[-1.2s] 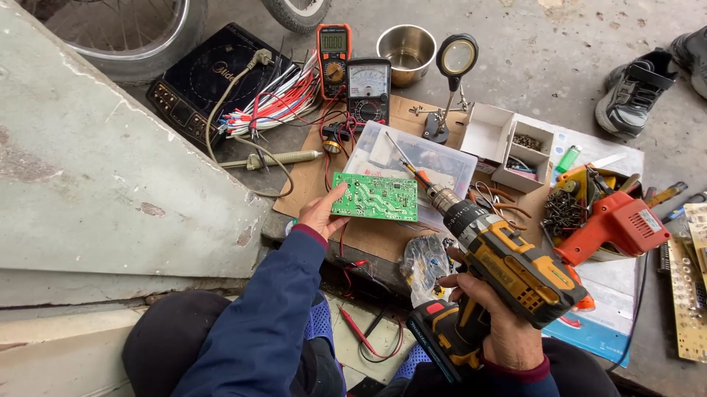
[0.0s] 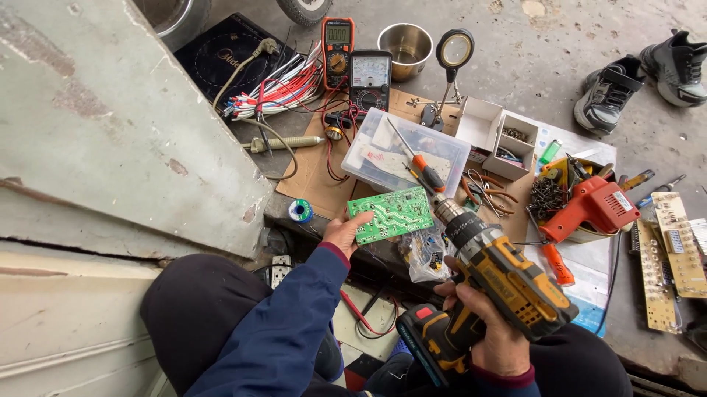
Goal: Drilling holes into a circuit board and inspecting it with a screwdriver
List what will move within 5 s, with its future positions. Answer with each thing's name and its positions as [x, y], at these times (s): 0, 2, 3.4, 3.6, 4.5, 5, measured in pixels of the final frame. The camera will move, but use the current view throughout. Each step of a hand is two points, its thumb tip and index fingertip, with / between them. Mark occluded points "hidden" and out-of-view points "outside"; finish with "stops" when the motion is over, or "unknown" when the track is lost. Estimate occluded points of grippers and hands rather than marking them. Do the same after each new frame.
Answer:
green and yellow circuit board: [390, 215] [374, 196] [378, 192] [376, 192] [381, 198] [386, 202]
yellow and black cordless drill: [506, 278] [470, 322] [496, 320] [494, 317] [499, 321] [500, 323]
left hand: [366, 217]/[363, 212] [354, 216]/[344, 198] [361, 221]/[347, 198] [361, 220]/[346, 198] [366, 224]/[352, 202] [369, 228]/[356, 205]
right hand: [464, 292]/[476, 255] [424, 339]/[430, 302] [450, 332]/[455, 296] [448, 330]/[454, 294] [454, 333]/[458, 298] [455, 335]/[460, 301]

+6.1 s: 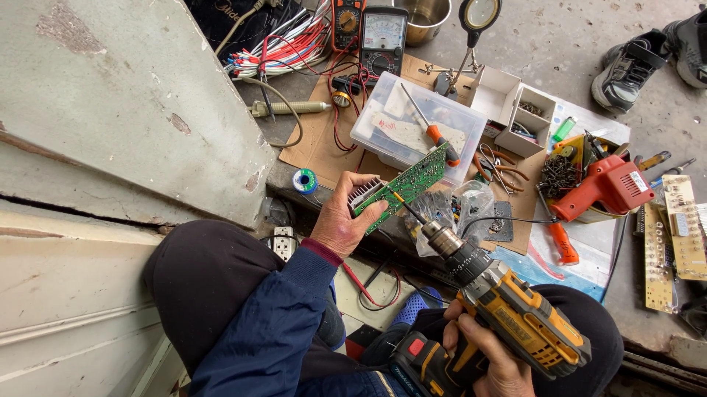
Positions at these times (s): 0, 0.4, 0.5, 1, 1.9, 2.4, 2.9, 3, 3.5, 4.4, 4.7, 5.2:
green and yellow circuit board: [404, 184] [405, 187] [405, 187] [407, 189] [409, 192] [409, 193] [407, 195] [407, 194] [408, 198] [390, 197] [388, 198] [382, 198]
yellow and black cordless drill: [516, 310] [516, 310] [516, 311] [516, 311] [519, 314] [520, 316] [518, 314] [519, 313] [518, 319] [532, 282] [516, 289] [503, 288]
left hand: [384, 209]/[373, 184] [384, 210]/[374, 185] [384, 210]/[374, 185] [385, 211]/[375, 185] [387, 213]/[377, 187] [387, 213]/[379, 187] [385, 212]/[378, 187] [385, 212]/[378, 187] [385, 214]/[378, 188] [317, 170]/[340, 172] [311, 168]/[348, 174] [317, 167]/[357, 175]
right hand: [466, 319]/[473, 286] [466, 320]/[473, 288] [466, 320]/[474, 287] [466, 320]/[472, 287] [467, 322]/[474, 290] [468, 322]/[475, 291] [466, 322]/[473, 289] [467, 322]/[474, 288] [465, 325]/[474, 293] [484, 301]/[480, 258] [471, 307]/[471, 264] [460, 310]/[461, 268]

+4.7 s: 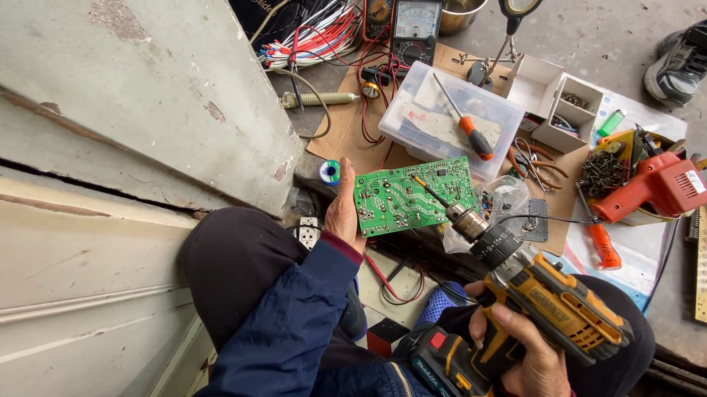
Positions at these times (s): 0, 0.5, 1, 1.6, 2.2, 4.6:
green and yellow circuit board: [414, 197] [408, 198] [411, 197] [414, 199] [408, 199] [396, 213]
yellow and black cordless drill: [550, 296] [535, 294] [533, 297] [525, 299] [520, 302] [464, 311]
left hand: [338, 166]/[374, 172] [344, 165]/[383, 174] [348, 166]/[385, 174] [346, 167]/[384, 175] [352, 171]/[382, 175] [363, 176]/[368, 181]
right hand: [501, 312]/[500, 267] [489, 315]/[490, 271] [484, 317]/[484, 274] [476, 319]/[478, 276] [469, 321]/[467, 285] outside/[445, 371]

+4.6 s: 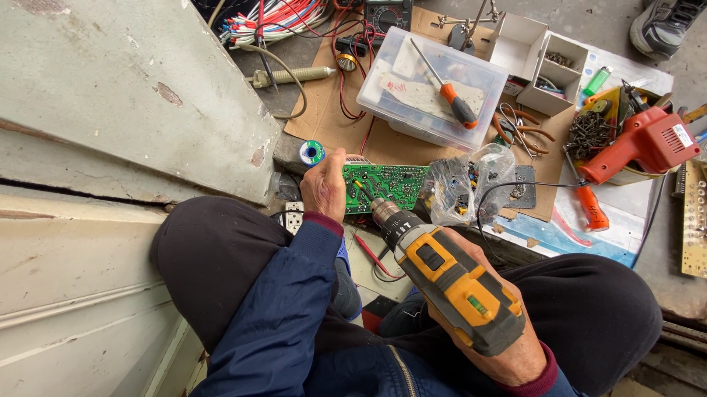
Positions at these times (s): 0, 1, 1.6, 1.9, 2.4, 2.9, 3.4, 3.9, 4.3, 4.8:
green and yellow circuit board: [381, 189] [382, 194] [382, 196] [377, 199] [381, 192] [386, 171] [385, 167] [384, 165] [379, 161] [376, 173]
yellow and black cordless drill: [453, 281] [439, 292] [433, 294] [421, 299] [418, 292] [438, 245] [439, 242] [437, 244] [428, 252] [418, 254]
left hand: [343, 152]/[350, 157] [343, 155]/[350, 179] [345, 156]/[350, 180] [353, 159]/[350, 185] [345, 149]/[339, 180] [334, 142]/[359, 146] [333, 140]/[358, 142] [334, 136]/[363, 138] [321, 126]/[357, 138] [334, 124]/[360, 146]
right hand: outside/[435, 341] [422, 310]/[428, 238] [420, 312]/[426, 238] [417, 320]/[416, 239] [429, 310]/[414, 226] [415, 277]/[429, 202] [412, 272]/[430, 207] [419, 270]/[428, 199] [427, 269]/[416, 193] [436, 253]/[407, 188]

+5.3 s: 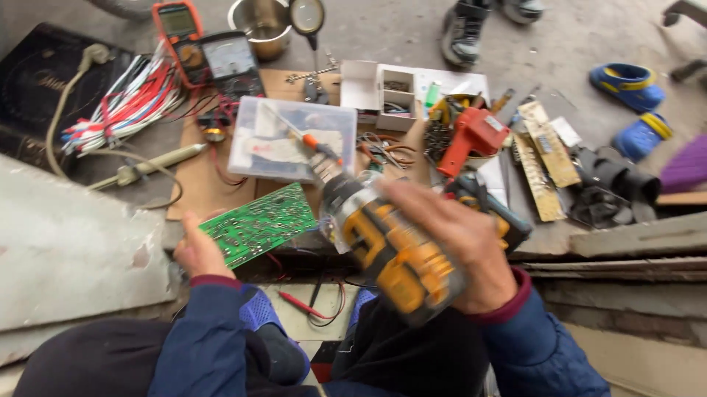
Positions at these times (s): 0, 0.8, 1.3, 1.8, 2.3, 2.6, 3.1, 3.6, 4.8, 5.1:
green and yellow circuit board: [256, 226] [245, 203] [254, 209] [266, 202] [261, 208] [232, 181] [246, 145] [252, 139] [255, 141] [257, 145]
yellow and black cordless drill: [390, 245] [556, 325] [508, 338] [501, 331] hidden hidden hidden hidden hidden hidden
left hand: [186, 216]/[218, 212] [209, 219]/[220, 212] [245, 219]/[254, 212] [206, 216]/[216, 210] [166, 209]/[204, 211] [146, 147]/[172, 163] [166, 131]/[186, 143] [242, 158]/[243, 160] [246, 161]/[240, 160] [248, 162]/[242, 163]
right hand: [398, 253]/[386, 187] [527, 320]/[530, 324] [485, 330]/[484, 332] [479, 338]/[477, 349] [340, 239]/[346, 169] [276, 210]/[252, 131] [272, 183]/[282, 116] [272, 178]/[294, 113] [272, 190]/[300, 123] [272, 190]/[301, 125]

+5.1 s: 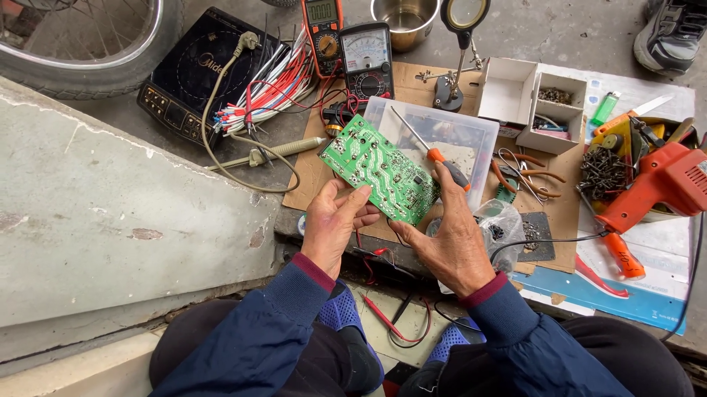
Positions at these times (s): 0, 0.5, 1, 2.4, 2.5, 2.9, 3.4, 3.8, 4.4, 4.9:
green and yellow circuit board: [381, 170] [381, 170] [381, 171] [376, 171] [387, 167] [407, 199] [394, 240] [376, 229] stops
left hand: [367, 188]/[359, 182] [367, 189]/[360, 183] [368, 191]/[359, 185] [340, 154]/[354, 161] [320, 152]/[333, 152] [358, 199]/[368, 186] [342, 220]/[349, 208] [335, 224]/[325, 220] [336, 228]/[325, 223] [340, 230]/[328, 224]
right hand: [388, 224]/[436, 157] [392, 224]/[435, 160] [392, 224]/[433, 163] [401, 222]/[425, 182] [422, 224]/[413, 187] [454, 242]/[402, 221] [459, 268]/[401, 255] [477, 258]/[434, 258] [449, 266]/[432, 255] [442, 268]/[434, 253]

